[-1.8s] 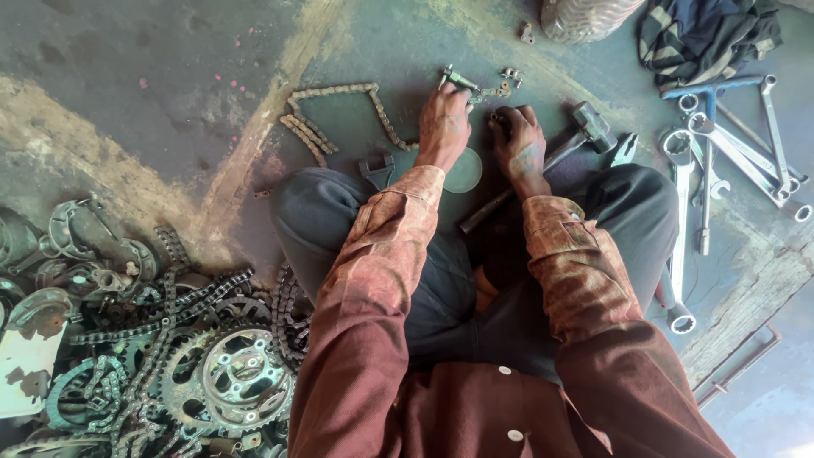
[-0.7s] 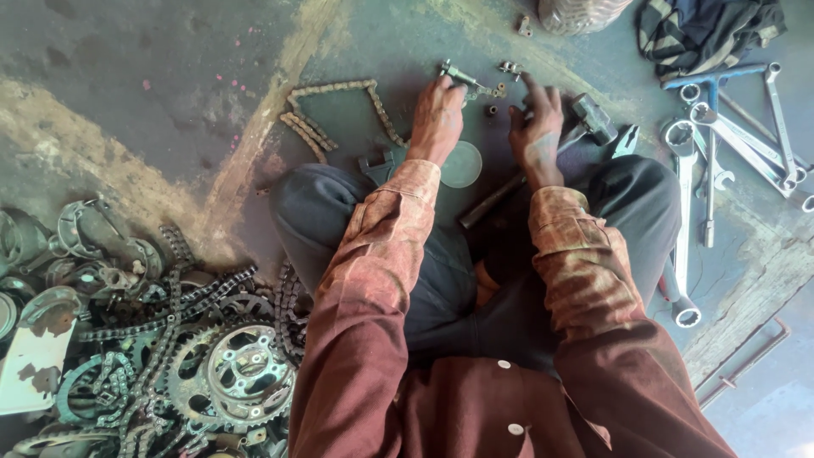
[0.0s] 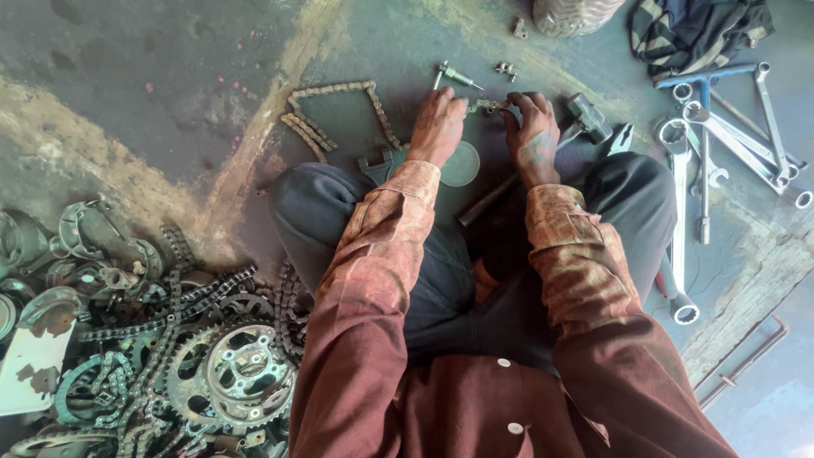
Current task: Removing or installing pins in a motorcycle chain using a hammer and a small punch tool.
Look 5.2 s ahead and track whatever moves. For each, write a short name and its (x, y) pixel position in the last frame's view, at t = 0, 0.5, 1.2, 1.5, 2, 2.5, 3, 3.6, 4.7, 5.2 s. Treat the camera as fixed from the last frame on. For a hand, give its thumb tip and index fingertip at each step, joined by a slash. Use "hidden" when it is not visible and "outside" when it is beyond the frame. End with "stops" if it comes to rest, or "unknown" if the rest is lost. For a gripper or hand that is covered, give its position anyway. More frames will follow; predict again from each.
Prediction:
T-handled metal punch tool: (452, 74) (452, 74) (452, 74) (452, 74) (453, 71) (467, 71) (468, 76) (459, 40) (489, 82) (494, 93)
left hand: (460, 108)/(462, 102) (460, 110)/(461, 110) (460, 114)/(461, 114) (459, 116)/(463, 110) (443, 79)/(439, 62) (458, 71)/(472, 53) (470, 83)/(479, 69) (452, 38)/(446, 7) (500, 95)/(498, 67) (501, 100)/(499, 86)

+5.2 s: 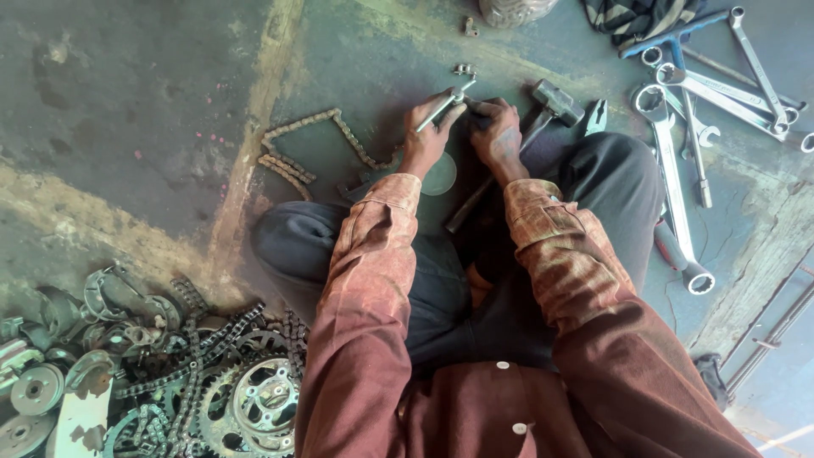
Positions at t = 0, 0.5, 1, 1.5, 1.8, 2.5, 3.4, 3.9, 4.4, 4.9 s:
small steel sledge hammer: (534, 129) (534, 129) (534, 129) (528, 131) (528, 126) (521, 136) (459, 138) stops
left hand: (462, 104)/(457, 91) (459, 110)/(454, 98) (461, 108)/(461, 92) (455, 109)/(455, 92) (455, 108)/(455, 90) (453, 104)/(449, 94) (450, 107)/(448, 92) stops
right hand: (469, 123)/(466, 100) (472, 122)/(468, 97) (471, 125)/(471, 100) (497, 134)/(550, 108) (498, 142)/(544, 124) (508, 159)/(520, 125) (464, 161)/(486, 110) (462, 161)/(484, 108) (465, 162)/(488, 110) (466, 159)/(491, 105)

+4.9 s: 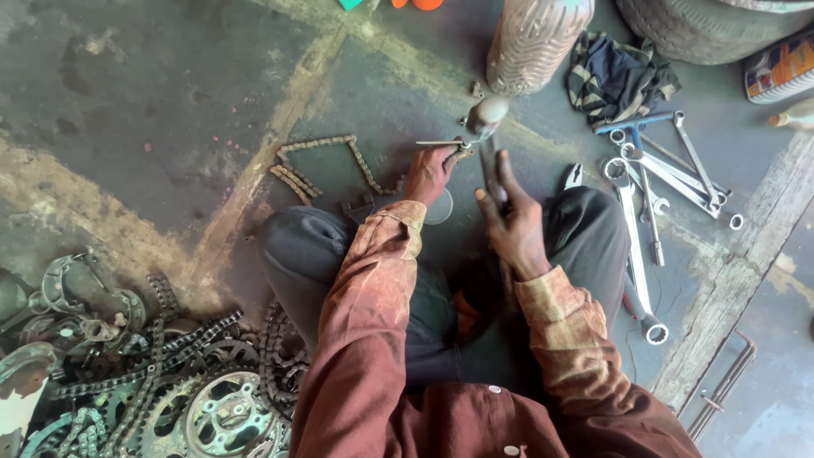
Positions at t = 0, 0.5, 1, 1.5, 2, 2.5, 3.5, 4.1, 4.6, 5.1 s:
small steel sledge hammer: (491, 162) (496, 174) (480, 168) (478, 168) (481, 168) (471, 178) (480, 170) (496, 134) (491, 156) (487, 155)
left hand: (460, 152)/(462, 140) (452, 160)/(450, 147) (461, 157)/(461, 146) (457, 157)/(455, 147) (458, 159)/(454, 147) (455, 160)/(450, 149) (454, 156)/(452, 145) (565, 175)/(569, 168) (593, 215)/(593, 202) (558, 225)/(558, 208)
right hand: (481, 193)/(507, 151) (491, 193)/(513, 155) (478, 194)/(495, 159) (479, 193)/(494, 159) (480, 193)/(497, 158) (470, 205)/(485, 169) (477, 195)/(493, 161) (483, 190)/(495, 158) (487, 181)/(501, 148) (484, 180)/(498, 147)

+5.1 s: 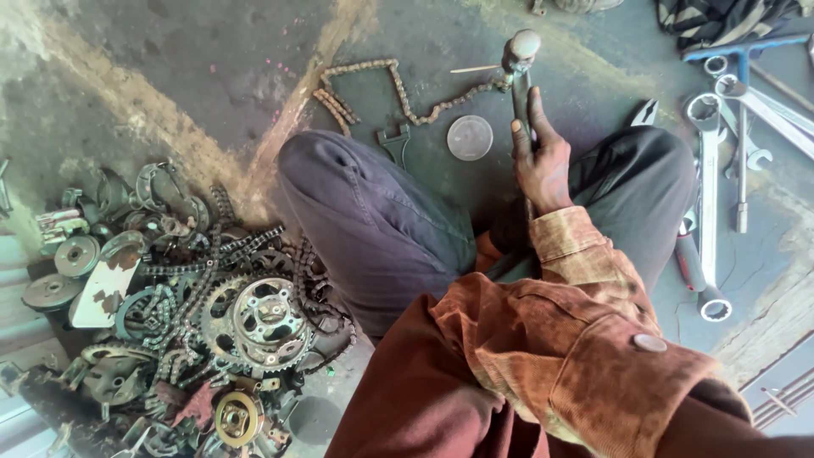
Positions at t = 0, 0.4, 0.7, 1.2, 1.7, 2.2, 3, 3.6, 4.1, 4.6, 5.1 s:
T-handled metal punch tool: (487, 69) (487, 69) (487, 69) (494, 79) (498, 82) stops
small steel sledge hammer: (521, 94) (528, 89) (522, 89) (507, 94) (495, 97) (486, 97) (498, 93) (496, 95) (495, 100) stops
left hand: (575, 171)/(576, 151) (601, 168)/(605, 139) (605, 153)/(608, 121) (481, 91)/(487, 70) (472, 94)/(491, 74) (474, 99)/(490, 78) (472, 104)/(490, 80) (470, 103)/(489, 78) (470, 103)/(487, 81) stops
right hand: (518, 123)/(540, 86) (523, 121)/(546, 83) (519, 125)/(544, 89) (515, 128)/(537, 92) (512, 128)/(535, 92) (508, 129)/(531, 91) (511, 132)/(537, 94) (512, 135)/(537, 97) stops

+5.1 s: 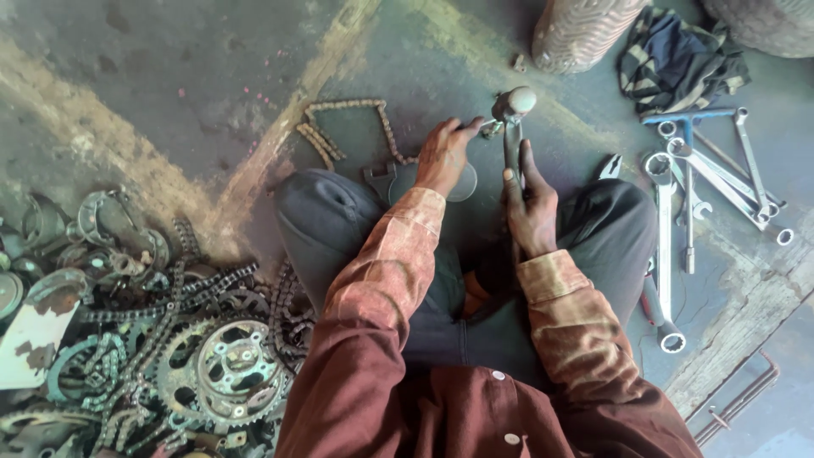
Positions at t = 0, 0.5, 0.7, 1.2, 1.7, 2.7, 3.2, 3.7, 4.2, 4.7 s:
rusty motorcycle chain length: (384, 121) (384, 121) (384, 121) (384, 121) (389, 120) (394, 124) (388, 130) (391, 134) stops
T-handled metal punch tool: (490, 123) (494, 122) (494, 123) (491, 129) (506, 154) (492, 177) (488, 181) (491, 180) (501, 189) (501, 189)
small steel sledge hammer: (513, 144) (562, 155) (562, 169) (559, 176) (590, 170) stops
left hand: (464, 137)/(479, 121) (470, 137)/(480, 121) (471, 137)/(480, 122) (478, 141)/(479, 130) (500, 175)/(500, 158) (495, 163)/(501, 148) (493, 158)/(493, 144) (495, 156)/(495, 143) (495, 147)/(492, 134) (501, 163)/(508, 143)
right hand: (508, 175)/(531, 140) (548, 155)/(570, 140) (570, 156)/(565, 154) (531, 171)/(546, 167) (521, 154)/(519, 144) (498, 178)/(501, 169) (490, 194)/(494, 183) (496, 193)/(495, 181) (518, 171)/(523, 162) (525, 157)/(530, 144)

